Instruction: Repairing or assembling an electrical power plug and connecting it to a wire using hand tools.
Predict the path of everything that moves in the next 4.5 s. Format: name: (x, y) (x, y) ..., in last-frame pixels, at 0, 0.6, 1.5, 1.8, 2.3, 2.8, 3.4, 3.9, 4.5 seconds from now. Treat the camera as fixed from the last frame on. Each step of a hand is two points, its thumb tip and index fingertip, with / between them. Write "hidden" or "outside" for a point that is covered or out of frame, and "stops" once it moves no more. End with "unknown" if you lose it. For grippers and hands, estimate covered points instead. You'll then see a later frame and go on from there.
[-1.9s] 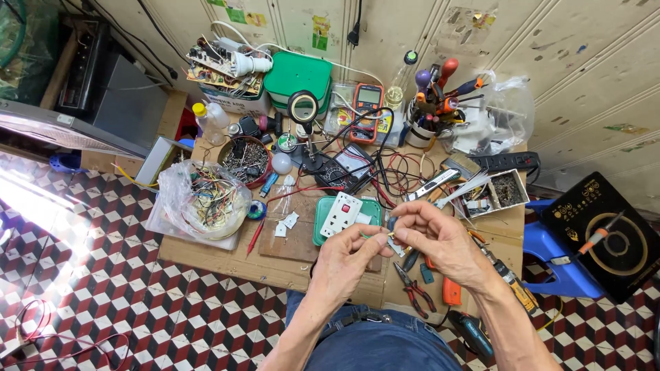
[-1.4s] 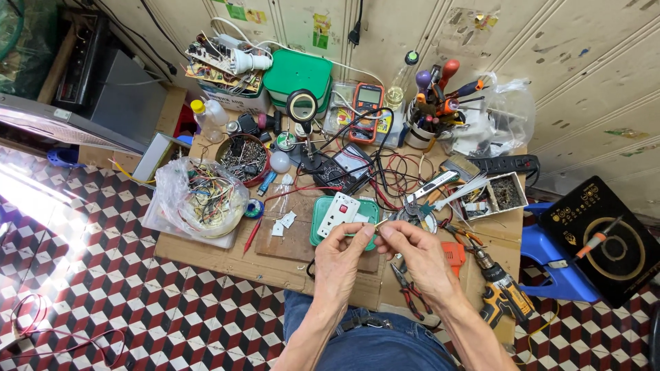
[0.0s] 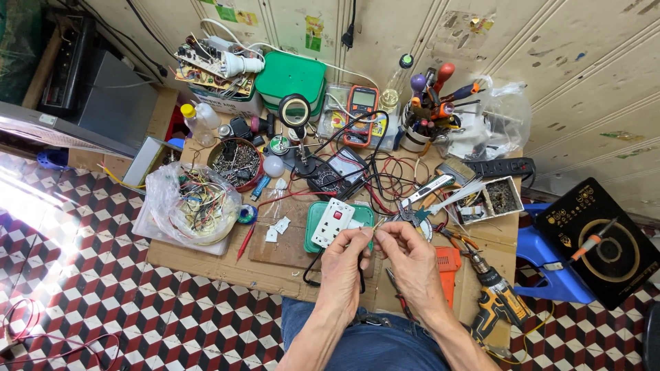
black power cord with stripped ends: (361, 277) (354, 277) (338, 247) (339, 246) (339, 246) (338, 247) (338, 247) (342, 272) (354, 285)
right hand: (381, 237)/(378, 232) (374, 233)/(372, 227) (378, 226)/(372, 225) (377, 224)/(374, 230) (378, 224)/(371, 226) (375, 226)/(370, 229) (372, 226)/(367, 228) (377, 227)/(369, 225) (383, 232)/(373, 235)

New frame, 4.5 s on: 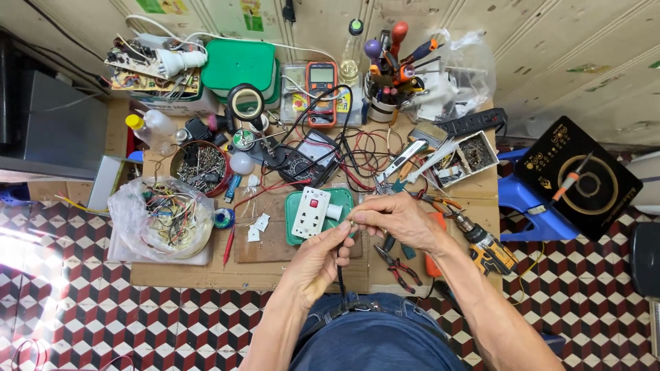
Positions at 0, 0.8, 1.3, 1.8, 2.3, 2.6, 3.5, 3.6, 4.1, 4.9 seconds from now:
yellow and black cordless drill: (490, 250) (490, 250) (486, 244) (549, 263) (410, 252) (408, 248) (405, 261) (404, 263) (408, 260) (414, 249)
black power cord with stripped ends: (340, 276) (325, 252) (328, 247) (332, 240) (306, 251) (305, 252) (295, 259) (295, 260) (293, 260) (299, 257)
small brass plug pin: (351, 222) (330, 198) (317, 184) (326, 177) (301, 197) (300, 197) (299, 200) (299, 200) (301, 204) (288, 202)
left hand: (344, 226)/(356, 228) (315, 206)/(320, 206) (309, 198)/(314, 199) (320, 191)/(323, 192) (278, 200)/(287, 198) (279, 200)/(287, 197) (281, 204)/(290, 201) (282, 205)/(291, 202) (283, 206)/(294, 205) (271, 212)/(294, 198)
right hand: (360, 217)/(351, 221) (487, 240)/(489, 249) (466, 255)/(470, 256) (492, 293)/(495, 265) (415, 259)/(415, 232) (413, 256)/(413, 230) (405, 272)/(399, 239) (402, 272)/(399, 239) (401, 271)/(399, 245) (404, 259)/(400, 233)

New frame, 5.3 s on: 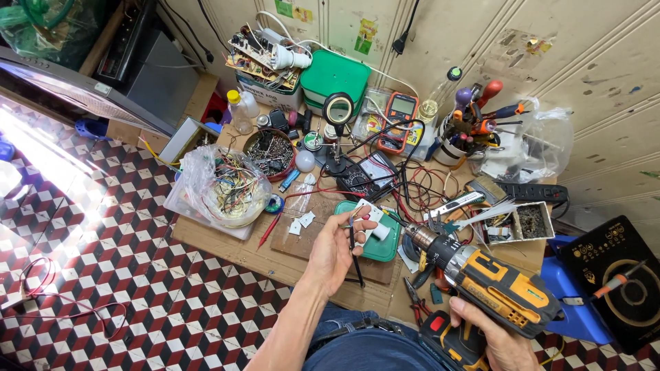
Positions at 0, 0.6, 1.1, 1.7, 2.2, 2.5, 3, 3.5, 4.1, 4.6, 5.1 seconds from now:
yellow and black cordless drill: (491, 288) (491, 293) (547, 310) (506, 314) (493, 312) (498, 322) stops
black power cord with stripped ends: (357, 265) (359, 272) (379, 269) (371, 295) (321, 292) (271, 281) (274, 269) (264, 260) (255, 246) (255, 248) (309, 226)
small brass plug pin: (359, 211) hidden hidden hidden (283, 239) (250, 228) (266, 221) (255, 217) (245, 208) (256, 206) hidden
left hand: (345, 213)/(369, 210) (367, 220)/(378, 216) (377, 235)/(381, 229) (384, 246)/(385, 239) (293, 250)/(307, 248) (256, 243)/(270, 241) (258, 237)/(264, 238) (243, 231)/(249, 229) (234, 218)/(241, 217) (247, 213)/(251, 215) (325, 228)/(324, 221)
right hand: (454, 300)/(454, 276) (459, 302)/(458, 278) (524, 320)/(566, 309) (495, 334)/(533, 308) (474, 307)/(492, 293) (343, 275)/(342, 267) (302, 233)/(299, 228) (290, 216)/(292, 210) (295, 218)/(290, 210) (295, 204)/(295, 197) (351, 231)/(350, 222)

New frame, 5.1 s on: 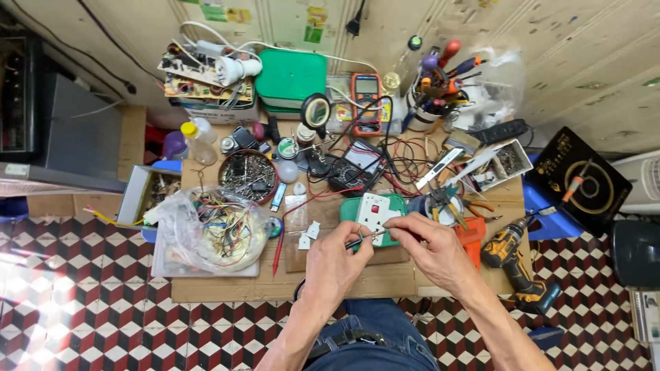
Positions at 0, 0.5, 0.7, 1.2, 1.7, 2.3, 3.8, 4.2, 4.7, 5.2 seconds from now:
black power cord with stripped ends: (352, 244) (412, 233) (422, 230) (420, 227) (401, 215) (409, 220) (397, 224) stops
small brass plug pin: hidden hidden hidden hidden (411, 190) (428, 198) (419, 205) (417, 206) stops
small brass plug pin: (382, 232) (433, 227) (442, 223) (437, 221) (437, 219) (437, 217) (422, 221) stops
left hand: (369, 240)/(364, 233) (430, 234)/(422, 225) (438, 229)/(430, 221) (440, 224)/(432, 217) (421, 209)/(419, 207) (437, 220)/(434, 214) (423, 223)/(422, 216) stops
right hand: (396, 234)/(389, 224) (442, 231)/(437, 222) (452, 229)/(446, 220) (445, 224)/(440, 218) (451, 207)/(439, 187) (437, 223)/(437, 188) (431, 224)/(423, 219) (430, 224)/(422, 221) (429, 226)/(420, 222) (430, 222)/(417, 223)

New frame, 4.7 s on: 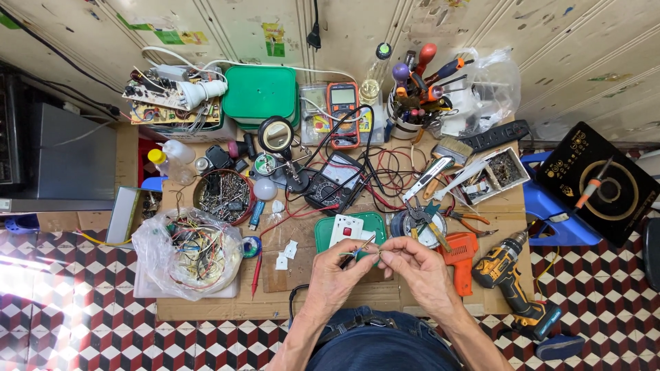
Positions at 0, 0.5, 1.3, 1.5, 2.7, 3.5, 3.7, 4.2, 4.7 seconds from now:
black power cord with stripped ends: (346, 259) (348, 261) (352, 263) (358, 261) stops
small brass plug pin: (379, 253) (378, 253) (392, 234) (393, 239) (392, 241) (395, 241) (395, 243) (393, 246) (391, 250)
right hand: (387, 257)/(381, 251) (388, 253)/(376, 253) (405, 233)/(399, 225) (403, 233)/(399, 222) (402, 236)/(398, 221) (403, 235)/(396, 220) (403, 237)/(396, 222) (400, 239)/(393, 224) (398, 245)/(391, 231)

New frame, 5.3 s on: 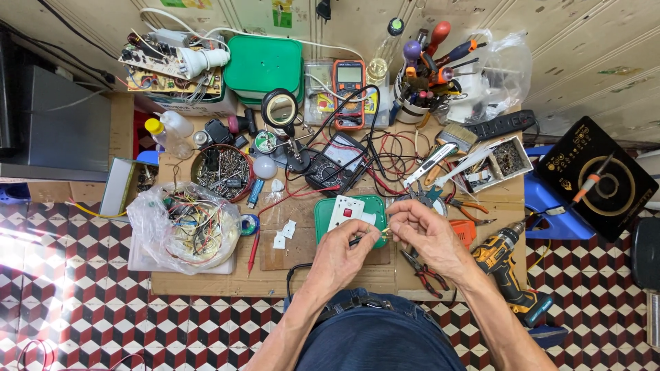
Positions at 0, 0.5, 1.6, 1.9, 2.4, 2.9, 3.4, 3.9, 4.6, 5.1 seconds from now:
yellow and black cordless drill: (498, 260) (498, 260) (498, 260) (498, 260) (498, 248) (590, 272) (507, 266) (513, 268) (504, 276) (495, 281)
black power cord with stripped ends: (355, 241) (356, 239) (355, 234) (381, 231) (389, 262) (381, 260) (367, 263) (365, 266) (354, 265) (351, 264)
small brass plug pin: hidden hidden hidden hidden (397, 189) (379, 185) (372, 186) (369, 187) (368, 191) (371, 193)
small brass plug pin: (388, 231) (387, 231) (388, 232) (418, 231) (407, 198) (391, 195) (380, 196) (378, 200) stops
left hand: (377, 235)/(373, 233) (377, 234)/(373, 232) (383, 233)/(384, 241) (409, 228)/(412, 224) (394, 197)/(400, 196) (373, 196)/(384, 195) (367, 193)/(370, 195) (363, 194)/(372, 196) (362, 199)/(368, 200) (364, 199)/(370, 201)
right hand: (395, 226)/(387, 213) (393, 225)/(386, 214) (398, 228)/(395, 215) (461, 227)/(460, 212) (491, 268)/(521, 244) (551, 280)/(548, 267) (471, 289)/(469, 255) (475, 291)/(471, 262) (464, 299)/(465, 272) (464, 301)/(463, 279)

